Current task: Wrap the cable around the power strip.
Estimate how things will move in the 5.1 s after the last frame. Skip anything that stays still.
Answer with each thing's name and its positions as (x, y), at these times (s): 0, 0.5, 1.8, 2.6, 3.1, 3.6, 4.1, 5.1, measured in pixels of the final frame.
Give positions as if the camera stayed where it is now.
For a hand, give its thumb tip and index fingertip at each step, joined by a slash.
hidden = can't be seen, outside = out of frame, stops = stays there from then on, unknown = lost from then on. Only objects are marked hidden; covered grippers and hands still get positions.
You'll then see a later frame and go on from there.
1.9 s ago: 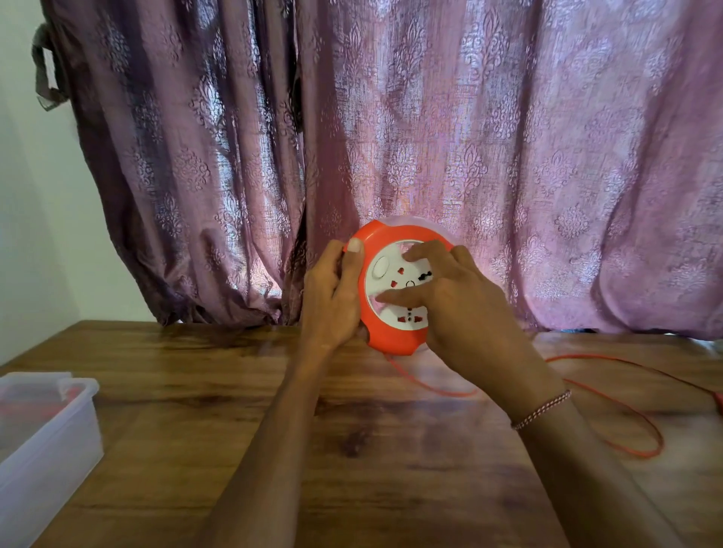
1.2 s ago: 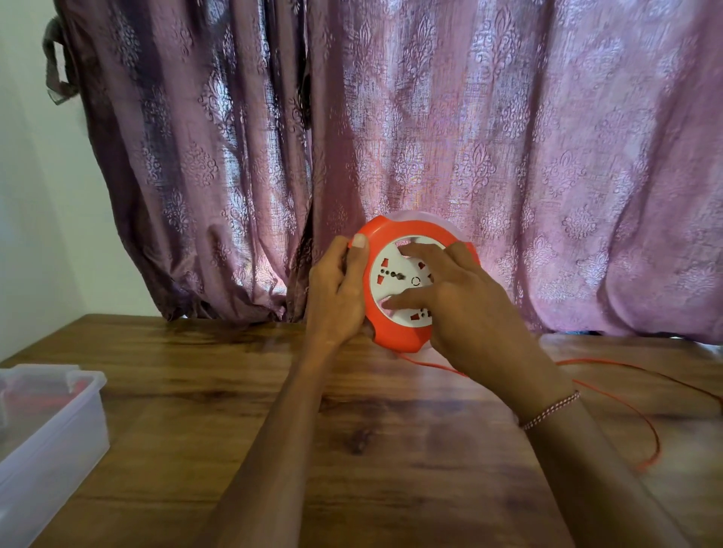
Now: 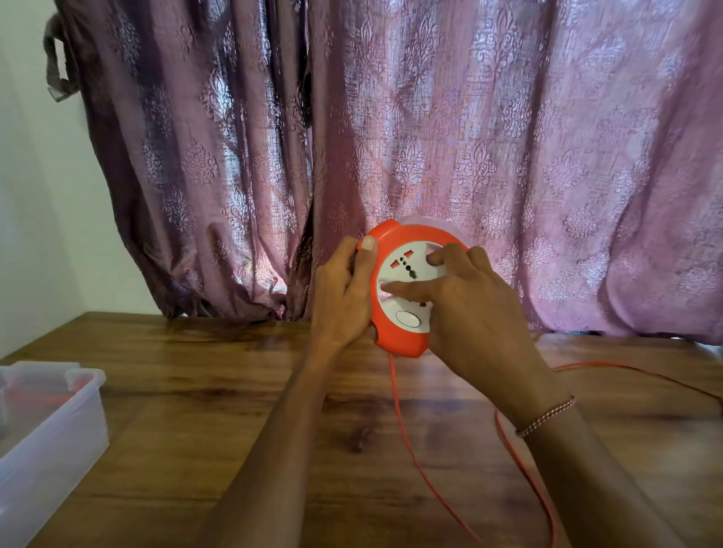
right hand: (414, 310)/(385, 283) (397, 285)/(422, 242) (422, 301)/(392, 296) (389, 298)/(412, 240) (426, 310)/(392, 303) (393, 293)/(415, 236) (437, 314)/(392, 301) (429, 315)/(392, 301)

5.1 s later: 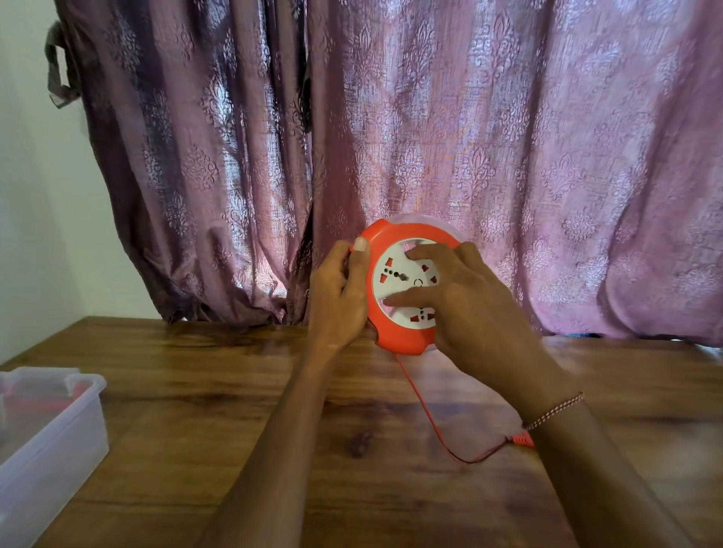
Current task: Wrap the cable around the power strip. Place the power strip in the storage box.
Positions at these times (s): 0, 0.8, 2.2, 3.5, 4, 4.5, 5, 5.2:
orange and white round power strip reel: (415, 285) (415, 286) (410, 283) (412, 298) (410, 297) (411, 291) (391, 306) (383, 320)
left hand: (362, 238)/(358, 273) (360, 239)/(357, 276) (355, 236)/(355, 273) (367, 244)/(360, 280) (364, 246)/(359, 280) (355, 242)/(356, 278) (321, 266)/(337, 298) (308, 287)/(331, 309)
right hand: (429, 319)/(392, 305) (405, 295)/(407, 262) (431, 293)/(404, 291) (408, 324)/(396, 266) (399, 320)/(395, 261) (404, 336)/(397, 272) (428, 292)/(420, 303) (418, 285)/(409, 310)

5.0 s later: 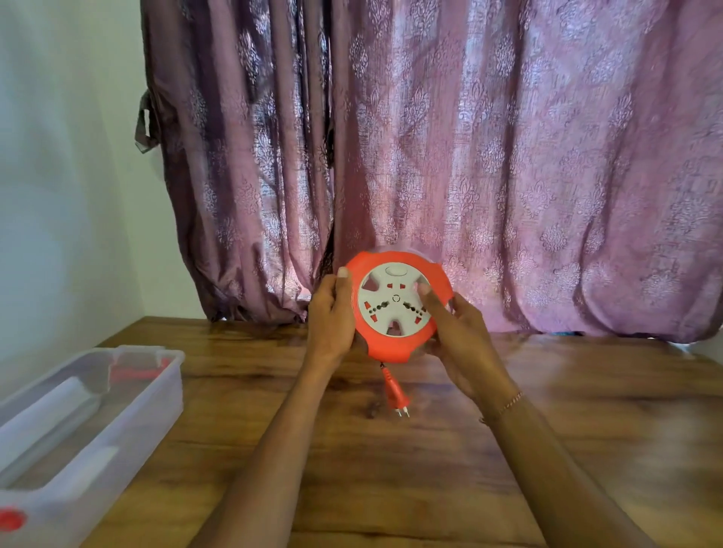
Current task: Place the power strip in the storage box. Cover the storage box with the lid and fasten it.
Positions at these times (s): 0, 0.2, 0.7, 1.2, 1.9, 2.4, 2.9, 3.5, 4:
orange and white round power strip reel: (396, 303) (390, 312) (359, 321) (361, 327) (407, 290) (375, 367) (364, 393) (370, 392) (370, 392)
clear storage box with red latches: (81, 435) (81, 435) (80, 417) (214, 384) (379, 401) (382, 407) (382, 405) (376, 404) (376, 404)
left hand: (346, 268)/(355, 292) (338, 282)/(352, 299) (166, 378)/(143, 374) (245, 387)/(241, 376) (387, 409)/(373, 406) (304, 365)/(314, 378) (304, 365)/(317, 376) (207, 352)/(210, 372) outside
right hand: (419, 285)/(416, 296) (412, 280)/(407, 299) (377, 295)/(378, 323) (377, 305)/(379, 328) (429, 258)/(433, 280) (375, 343)/(385, 362) (367, 376)/(382, 394) (257, 354)/(289, 327) (30, 424)/(70, 388)

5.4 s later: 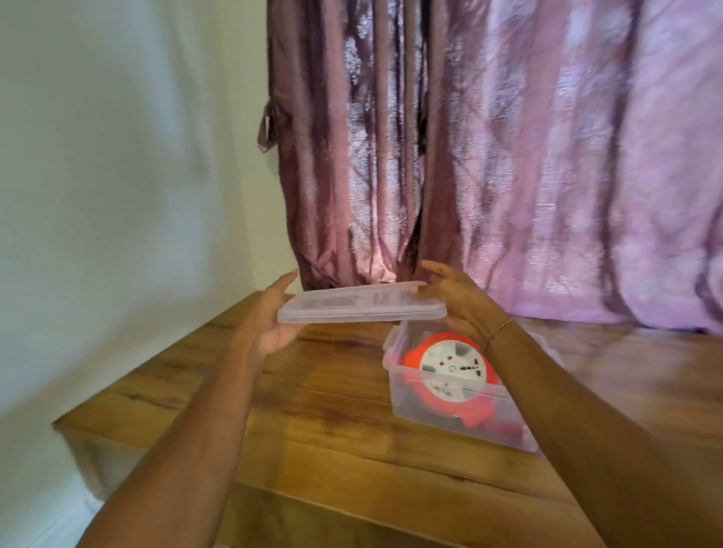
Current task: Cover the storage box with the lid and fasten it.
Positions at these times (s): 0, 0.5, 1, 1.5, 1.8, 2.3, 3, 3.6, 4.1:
orange and white round power strip reel: (452, 373) (452, 373) (452, 373) (452, 373) (452, 373) (452, 373) (452, 373) (452, 373) (357, 349)
clear storage box with red latches: (469, 386) (469, 386) (469, 386) (472, 382) (472, 380) (468, 378) (467, 379) (465, 378) (360, 361)
clear plastic lid: (361, 303) (464, 328) (466, 350) (478, 344) (478, 345) (477, 343) (476, 343) (476, 342) (360, 326)
left hand: (301, 274)/(318, 294) (408, 309)/(417, 297) (410, 330)/(417, 319) (416, 333)/(418, 320) (416, 327)/(413, 334) (426, 344)/(415, 330) (422, 350)/(402, 323) (416, 345)/(399, 314) (345, 334)/(302, 321)
right hand: (412, 293)/(417, 268) (538, 309)/(532, 312) (539, 340)/(525, 343) (538, 323)/(531, 324) (546, 318)/(535, 354) (532, 350)/(535, 342) (540, 348)/(529, 334) (553, 342)/(559, 345) (380, 337)/(400, 314)

